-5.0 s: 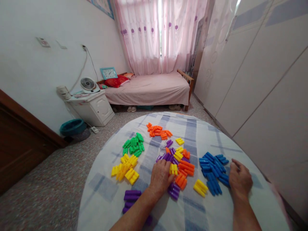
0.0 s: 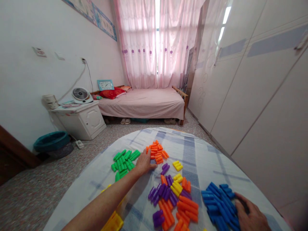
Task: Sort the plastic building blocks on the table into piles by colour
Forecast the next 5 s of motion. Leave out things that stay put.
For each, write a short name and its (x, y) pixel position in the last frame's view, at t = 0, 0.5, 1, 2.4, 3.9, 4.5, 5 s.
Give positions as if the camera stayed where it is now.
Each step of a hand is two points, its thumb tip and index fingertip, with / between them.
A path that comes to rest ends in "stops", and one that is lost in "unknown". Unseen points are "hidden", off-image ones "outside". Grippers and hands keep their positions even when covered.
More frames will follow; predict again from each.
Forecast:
yellow three-tube block: (178, 166) (178, 166) (178, 166) (179, 165) (104, 182) (100, 191) (100, 191)
left hand: (157, 166)/(152, 150) (162, 158)/(157, 147) (162, 180)/(164, 184) (184, 179)/(183, 171) (107, 183)/(108, 177) (173, 183)/(173, 176) (179, 177)/(178, 171)

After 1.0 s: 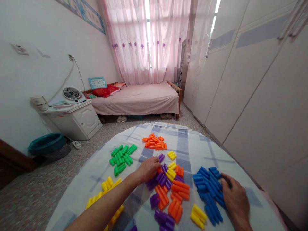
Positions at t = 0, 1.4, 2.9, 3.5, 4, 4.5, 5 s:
yellow three-tube block: (172, 155) (173, 154) (103, 175) (99, 183) (99, 183) hidden hidden
small yellow block: (172, 166) (172, 166) (172, 166) (172, 166) (172, 162) (97, 184) hidden
left hand: (157, 169)/(160, 172) (178, 166)/(177, 159) (106, 176)/(107, 171) (167, 170)/(167, 164) (172, 164)/(172, 160) (98, 184)/(99, 178) (131, 187)/(134, 177)

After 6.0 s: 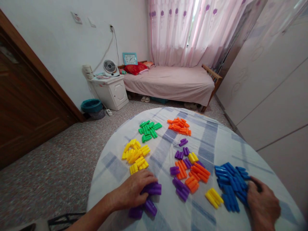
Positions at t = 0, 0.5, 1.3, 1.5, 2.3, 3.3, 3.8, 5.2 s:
small purple block: (179, 155) (181, 155) (155, 179) (155, 179) stops
short purple block: (175, 171) (175, 171) (175, 171) (175, 171) (168, 204) hidden hidden hidden
long purple block: (181, 189) (181, 189) (181, 189) (181, 189) (181, 189) (172, 199) hidden (166, 199)
left hand: (145, 196)/(160, 185) (179, 161)/(186, 155) (158, 186)/(164, 177) (171, 178)/(175, 171) (164, 208)/(170, 206) (163, 200)/(167, 199) (210, 206)/(210, 202) (192, 160)/(195, 159)

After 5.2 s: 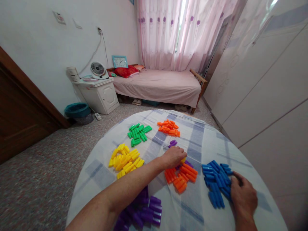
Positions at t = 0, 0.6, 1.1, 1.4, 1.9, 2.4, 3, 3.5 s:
yellow two-tube block: (183, 160) (122, 157) hidden hidden hidden hidden hidden hidden
purple two-tube block: (173, 143) (173, 143) (173, 143) (175, 144) (161, 177) (156, 187) stops
small purple two-tube block: (175, 153) (175, 153) (175, 153) (175, 153) (175, 153) (176, 153) (161, 181) hidden
left hand: (181, 161)/(183, 159) (125, 158)/(129, 150) (158, 150)/(162, 146) (177, 147)/(174, 144) (157, 181)/(166, 175) (173, 160)/(180, 156) (159, 186)/(168, 184) (177, 170)/(179, 163)

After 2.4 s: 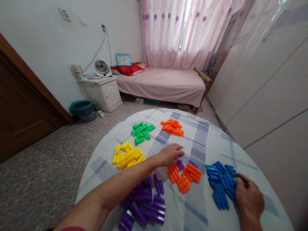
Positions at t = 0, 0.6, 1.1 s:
small purple two-tube block: (180, 153) (165, 180) hidden
left hand: (177, 159)/(183, 156) (163, 185)/(172, 183) (180, 169)/(183, 163)

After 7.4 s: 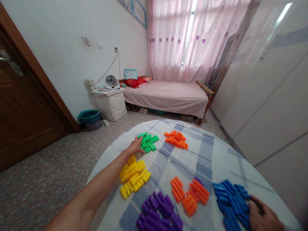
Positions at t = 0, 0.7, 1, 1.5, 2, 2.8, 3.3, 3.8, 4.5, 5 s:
small purple block: (199, 181) (173, 177) (161, 175) (140, 172) (131, 181) hidden hidden hidden hidden hidden
long orange block: (200, 191) (200, 191) (200, 191) (200, 191) (200, 191) (191, 189) (194, 177) (181, 145) stops
small orange block: hidden hidden hidden (191, 198) (191, 198) (191, 198) (191, 198) (191, 198) (191, 193) (184, 151)
left hand: (144, 153)/(143, 138) (209, 183)/(199, 172) (203, 186)/(200, 176) (143, 174)/(147, 169) (135, 184)/(139, 175) unknown

